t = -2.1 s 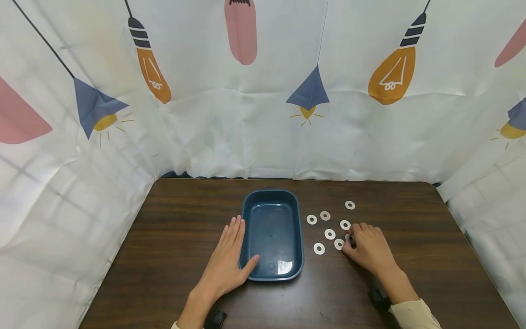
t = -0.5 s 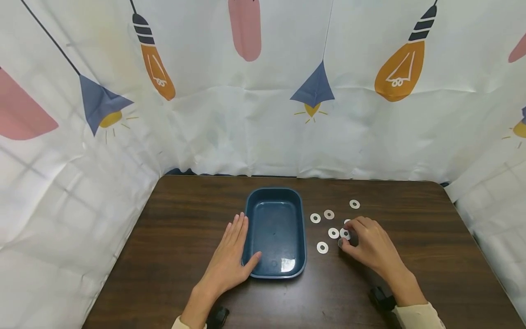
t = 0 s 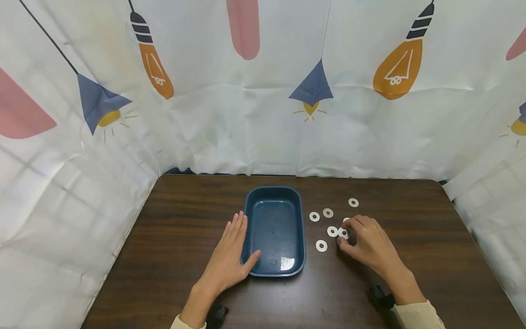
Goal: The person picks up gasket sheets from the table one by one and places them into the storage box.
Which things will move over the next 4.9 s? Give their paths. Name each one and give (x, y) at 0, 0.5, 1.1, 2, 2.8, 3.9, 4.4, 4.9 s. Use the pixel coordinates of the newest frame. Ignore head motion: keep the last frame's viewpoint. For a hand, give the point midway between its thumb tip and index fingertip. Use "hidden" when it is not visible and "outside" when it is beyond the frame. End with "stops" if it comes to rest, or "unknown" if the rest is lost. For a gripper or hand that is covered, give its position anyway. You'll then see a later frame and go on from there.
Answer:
silver ring gasket: (344, 233) (342, 232) (336, 229) (316, 223) (297, 225) (283, 219) (279, 219) (274, 221)
right hand: (338, 236) (337, 236) (330, 231) (310, 226) (289, 228) (275, 222) (270, 223) (265, 218)

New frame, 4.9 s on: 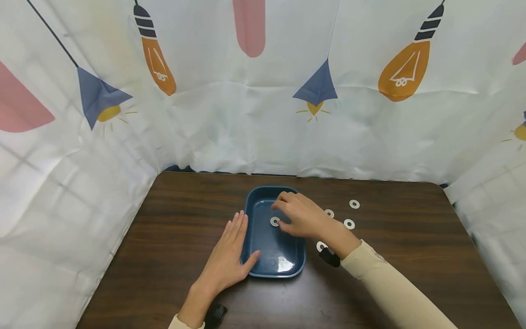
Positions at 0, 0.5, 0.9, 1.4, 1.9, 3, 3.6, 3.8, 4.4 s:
right hand: (267, 218) (283, 216) (299, 221) (309, 230) (316, 243) (319, 253) stops

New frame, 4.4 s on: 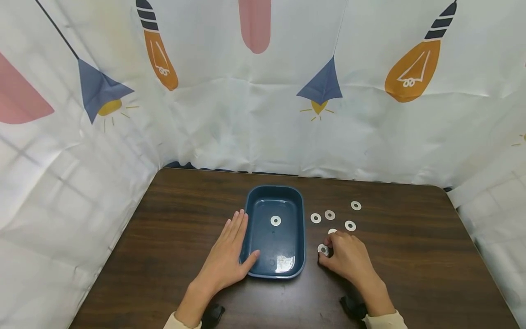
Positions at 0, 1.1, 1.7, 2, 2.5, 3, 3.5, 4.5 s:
silver ring gasket: (323, 249) (324, 247) (325, 248) (326, 247) (326, 247) (326, 245) (324, 240) (318, 231)
right hand: (320, 254) (319, 253) (321, 253) (322, 252) (321, 251) (320, 248) (318, 243) (310, 234)

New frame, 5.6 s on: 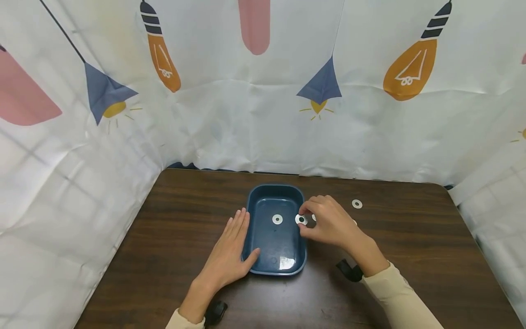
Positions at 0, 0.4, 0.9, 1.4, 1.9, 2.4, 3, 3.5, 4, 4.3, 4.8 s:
silver ring gasket: (301, 219) (295, 219) (289, 217) (278, 215) (271, 211) (264, 211) (266, 221) stops
right hand: (293, 223) (287, 223) (280, 221) (271, 218) (262, 214) (254, 213) (265, 206) (284, 207) (304, 212) (311, 219) (320, 226)

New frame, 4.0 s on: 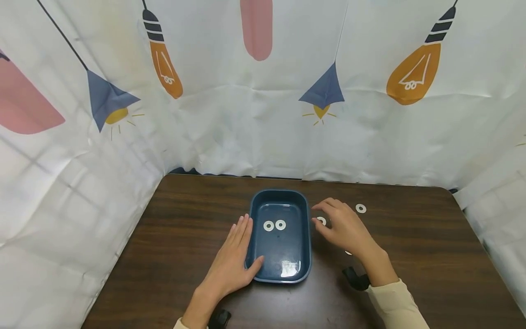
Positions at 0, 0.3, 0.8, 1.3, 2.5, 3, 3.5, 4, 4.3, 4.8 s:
right hand: (307, 217) (315, 225) (324, 231) (333, 238) (342, 252) stops

